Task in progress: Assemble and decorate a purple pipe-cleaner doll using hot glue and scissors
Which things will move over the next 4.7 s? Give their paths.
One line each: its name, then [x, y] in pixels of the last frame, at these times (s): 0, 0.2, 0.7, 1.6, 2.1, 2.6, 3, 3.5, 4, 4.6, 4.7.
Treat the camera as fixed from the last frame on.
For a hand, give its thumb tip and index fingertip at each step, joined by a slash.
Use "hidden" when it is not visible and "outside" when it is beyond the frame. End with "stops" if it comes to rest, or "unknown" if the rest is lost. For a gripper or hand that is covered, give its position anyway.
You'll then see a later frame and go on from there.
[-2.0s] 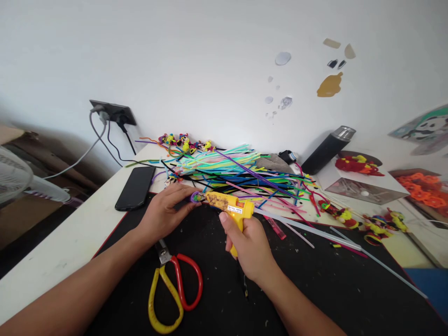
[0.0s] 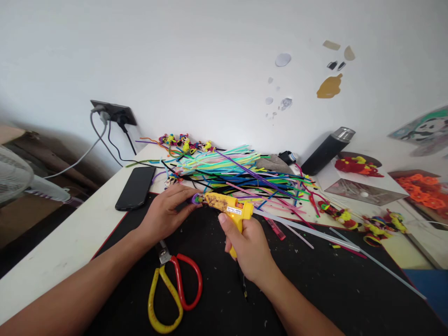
yellow hot glue gun: [230, 208] [229, 208] [229, 209] [226, 211] [222, 224] [225, 227] [219, 242] stops
purple pipe-cleaner doll body: [197, 200] [197, 200] [196, 198] [175, 176] [170, 174] [185, 188] [141, 159] [129, 157] [158, 178] [161, 175] [162, 175]
doll head with colorful headdress: [173, 178] [173, 178] [173, 178] [173, 178] [173, 178] [173, 178] [173, 178] [172, 179] [177, 179] [179, 185] [180, 185]
left hand: [198, 203]/[204, 194] [198, 203]/[204, 194] [197, 202]/[202, 193] [181, 179]/[179, 174] [174, 175]/[175, 172] [188, 188]/[192, 185] [145, 158]/[152, 159] [133, 154]/[141, 157] [163, 177]/[165, 181] stops
right hand: [220, 212]/[228, 246] [218, 213]/[228, 247] [217, 213]/[226, 246] [215, 215]/[213, 229] [217, 216]/[210, 235] [215, 232]/[232, 249] [209, 208]/[216, 219] [175, 181]/[181, 182] [173, 176]/[178, 180] [172, 183]/[181, 183] [172, 185]/[182, 184]

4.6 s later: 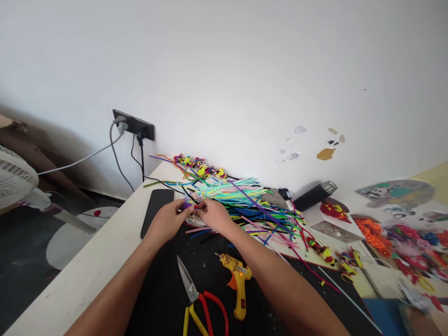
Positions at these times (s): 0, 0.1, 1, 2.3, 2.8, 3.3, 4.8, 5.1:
purple pipe-cleaner doll body: [188, 204] [189, 204] [178, 196] [208, 215] [210, 216] [218, 226] [223, 233] [223, 233]
doll head with colorful headdress: [195, 211] [196, 211] [197, 205] [218, 215] [224, 215] [227, 212] stops
left hand: [194, 206]/[193, 210] [195, 207]/[192, 210] [190, 195]/[186, 199] [219, 220]/[215, 216] [222, 223]/[217, 220] [228, 231]/[223, 232] [228, 236]/[226, 233] [227, 235]/[224, 233]
right hand: [192, 211]/[198, 209] [192, 212]/[198, 210] [198, 205]/[203, 208] [221, 217]/[220, 221] [227, 215]/[228, 220] [230, 212]/[233, 216] [234, 213]/[236, 219] [232, 214]/[236, 221]

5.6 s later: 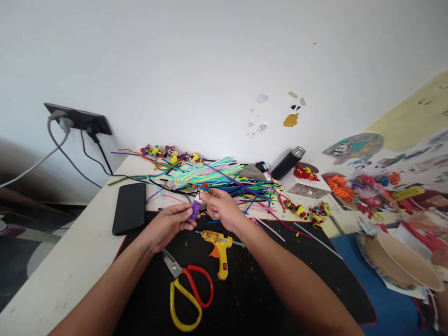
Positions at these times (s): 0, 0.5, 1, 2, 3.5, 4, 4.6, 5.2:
purple pipe-cleaner doll body: [195, 211] [195, 212] [194, 211] [192, 207] hidden hidden [224, 213] [231, 212]
doll head with colorful headdress: [200, 194] [199, 195] [199, 195] [194, 189] hidden hidden [225, 194] [234, 193]

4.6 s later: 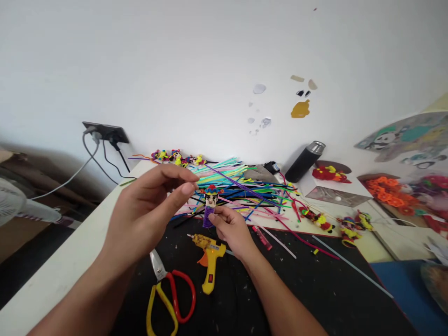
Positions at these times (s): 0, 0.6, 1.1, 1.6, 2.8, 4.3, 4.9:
purple pipe-cleaner doll body: [209, 217] [216, 216] [218, 216] [217, 216] [214, 218] stops
doll head with colorful headdress: [211, 196] [221, 195] [222, 195] [221, 196] [218, 198] stops
left hand: [191, 183]/[192, 179] [210, 196]/[211, 198] [213, 198]/[214, 202] [214, 202]/[215, 206] [215, 202]/[211, 208] [214, 202]/[206, 213] [204, 201]/[193, 212]
right hand: [208, 214]/[210, 216] [219, 213]/[219, 214] [219, 213]/[219, 214] [219, 212]/[219, 214] [215, 215]/[214, 217] stops

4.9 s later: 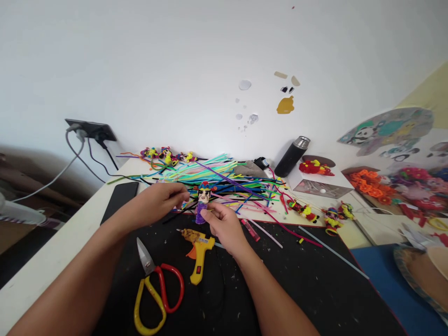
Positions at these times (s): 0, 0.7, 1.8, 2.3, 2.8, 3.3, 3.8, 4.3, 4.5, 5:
purple pipe-cleaner doll body: [201, 214] [196, 219] [196, 222] [191, 228] [193, 227] [193, 229] [193, 229] [193, 229] [192, 229] [194, 226]
doll head with colorful headdress: [204, 193] [197, 198] [195, 202] [192, 208] stops
left hand: [192, 195]/[181, 206] [195, 183]/[199, 184] [197, 190]/[199, 188] [195, 196]/[199, 193] [195, 197]/[198, 193] [196, 198]/[199, 194] [197, 197]/[200, 194] [197, 197]/[201, 195] [198, 197]/[201, 195] [198, 195]/[200, 191]
right hand: [200, 209]/[201, 212] [194, 215]/[197, 218] [193, 218]/[198, 222] [188, 226]/[192, 227] [190, 223]/[194, 226] [189, 226]/[193, 228] [190, 226]/[194, 227] [189, 226]/[193, 227] [188, 226]/[194, 228] [192, 222]/[196, 224]

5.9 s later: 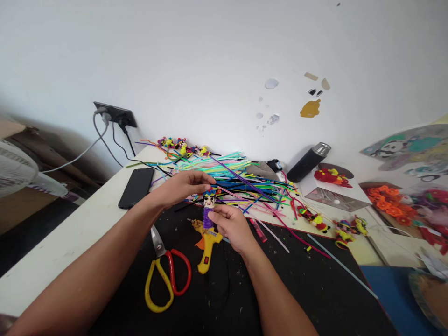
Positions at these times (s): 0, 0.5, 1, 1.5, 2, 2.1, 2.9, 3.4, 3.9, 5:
purple pipe-cleaner doll body: [209, 217] [208, 217] [207, 217] [209, 216] [211, 214] [212, 212] [214, 210] [210, 213] stops
doll head with colorful headdress: [209, 198] [209, 199] [209, 199] [210, 198] [214, 194] [217, 192] [218, 190] [213, 193] stops
left hand: [214, 188]/[215, 186] [213, 189]/[214, 187] [213, 189]/[214, 188] [215, 187]/[215, 186] [209, 171]/[209, 174] [203, 165]/[202, 171] [201, 166]/[199, 172] [209, 170]/[212, 174] [205, 187]/[205, 187] [207, 190]/[203, 193]
right hand: [208, 213]/[211, 217] [207, 213]/[210, 216] [207, 214]/[210, 216] [208, 212]/[211, 215] [211, 210]/[213, 212] [214, 208]/[215, 211] [215, 206]/[216, 209] [211, 209]/[213, 213] stops

